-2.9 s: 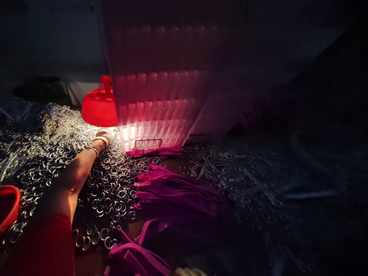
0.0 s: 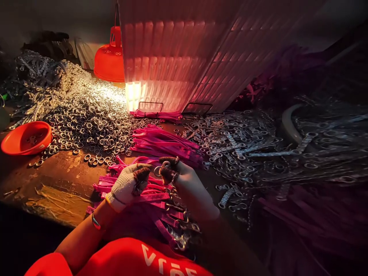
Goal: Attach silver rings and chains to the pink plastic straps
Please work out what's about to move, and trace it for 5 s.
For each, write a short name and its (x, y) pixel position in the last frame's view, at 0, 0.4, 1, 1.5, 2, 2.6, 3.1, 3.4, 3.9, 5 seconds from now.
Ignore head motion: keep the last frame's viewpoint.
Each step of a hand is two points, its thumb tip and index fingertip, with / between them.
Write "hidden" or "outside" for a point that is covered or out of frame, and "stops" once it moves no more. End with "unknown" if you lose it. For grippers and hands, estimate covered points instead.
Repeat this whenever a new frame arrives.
handful of silver rings: (140, 184) (149, 193) (158, 201) (162, 176) (171, 192) (163, 201) (162, 200) (162, 200) (162, 199) (157, 213)
pink plastic strap: hidden hidden hidden (158, 156) (163, 158) (152, 167) (154, 169) (155, 175) hidden hidden
short silver chain: hidden hidden hidden (181, 176) (197, 205) (180, 206) (175, 205) (178, 201) hidden hidden
short silver chain: hidden hidden hidden hidden hidden hidden hidden hidden (238, 201) (179, 216)
left hand: (150, 166)/(153, 171) (161, 173)/(157, 182) (176, 182)/(169, 191) (174, 162)/(172, 165) (188, 181)/(180, 188) (177, 197)/(174, 205) (170, 204)/(170, 209) (142, 182)/(144, 180) (171, 175)/(180, 189) (178, 193)/(176, 203)
right hand: (160, 168)/(159, 162) (164, 182)/(157, 175) (178, 202)/(171, 199) (188, 175)/(182, 172) (197, 196)/(187, 188) (186, 206)/(176, 197) (174, 208)/(171, 207) (185, 212)/(180, 207) (249, 208)/(241, 205) (186, 208)/(175, 197)

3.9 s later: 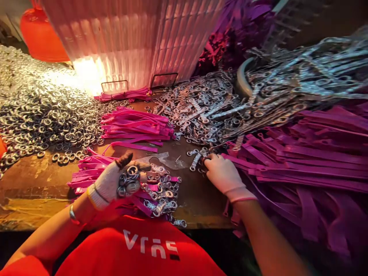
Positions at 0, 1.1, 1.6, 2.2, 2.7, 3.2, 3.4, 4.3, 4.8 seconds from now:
handful of silver rings: (129, 182) (125, 196) hidden hidden hidden hidden hidden (123, 189) (130, 194)
pink plastic strap: (132, 146) (132, 146) (132, 146) (131, 145) (112, 157) (113, 157) (113, 157) (115, 155) (115, 155)
short silver chain: (204, 163) (149, 192) (158, 199) (152, 187) (147, 177) (146, 183) (145, 180) hidden hidden
short silver chain: hidden hidden hidden hidden hidden hidden hidden (194, 168) (146, 186)
left hand: (134, 158)/(146, 168) (140, 172)/(143, 182) (154, 171)/(151, 181) (154, 156)/(154, 153) (141, 163)/(136, 171) (134, 182)/(140, 178) (134, 182)/(142, 181) (133, 166)/(142, 174) (138, 170)/(143, 172)
right hand: (211, 166)/(206, 165) (154, 183)/(144, 176) (150, 184)/(142, 178) unknown

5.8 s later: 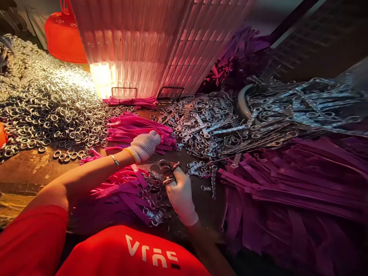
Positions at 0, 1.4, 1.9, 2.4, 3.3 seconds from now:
handful of silver rings: hidden hidden (123, 181) (136, 187) (137, 192)
pink plastic strap: (151, 144) (130, 162) (123, 151) stops
short silver chain: (165, 175) (148, 184) hidden hidden hidden
short silver chain: hidden hidden hidden (191, 170) (152, 196)
right hand: (166, 173)/(160, 170) (153, 194)/(149, 191) (185, 178)/(178, 172) (196, 177)/(192, 172) (152, 188)/(149, 185)

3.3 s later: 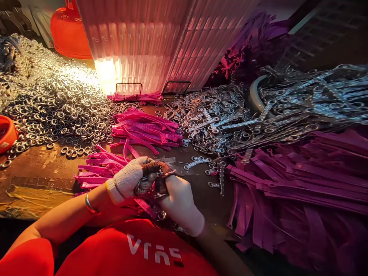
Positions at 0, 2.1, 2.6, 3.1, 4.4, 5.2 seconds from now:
pink plastic strap: hidden (143, 159) (130, 164) hidden hidden hidden
bunch of pink straps with rings: (106, 175) (106, 175) (114, 187) (131, 183) (105, 175) (105, 175)
short silver chain: (158, 190) (158, 176) hidden hidden hidden hidden
short silver chain: hidden hidden hidden hidden (159, 196) (158, 187)
left hand: (162, 166)/(157, 172) (148, 182)/(150, 189) (134, 154)/(137, 156) (114, 173)/(126, 174) (153, 167)/(160, 170) (152, 174)/(149, 178)
right hand: (158, 182)/(156, 179) (162, 188)/(159, 187) (135, 189)/(141, 174) (162, 186)/(154, 171) (153, 184)/(143, 172) (157, 179)/(146, 169)

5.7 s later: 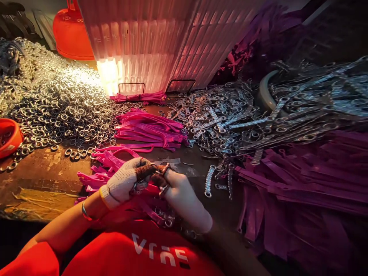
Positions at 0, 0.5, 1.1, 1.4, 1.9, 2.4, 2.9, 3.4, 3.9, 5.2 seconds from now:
handful of silver rings: (140, 184) hidden hidden hidden hidden hidden (145, 180) (142, 184) (147, 187) (116, 173)
pink plastic strap: hidden hidden (137, 152) (138, 153) (139, 157) (143, 162) hidden hidden hidden hidden
short silver chain: (160, 178) (171, 178) (158, 173) (158, 175) (155, 178) (171, 198) hidden hidden hidden hidden
short silver chain: hidden hidden hidden hidden hidden hidden (211, 144) (180, 168) (166, 191) (157, 154)
right hand: (154, 180)/(151, 181) (169, 175)/(159, 168) (166, 179)/(158, 177) (166, 180)/(161, 181) (165, 187)/(160, 183) (171, 189)/(174, 187) (213, 147)/(212, 147) (192, 170)/(184, 157) (170, 187)/(157, 172) (153, 154)/(151, 154)

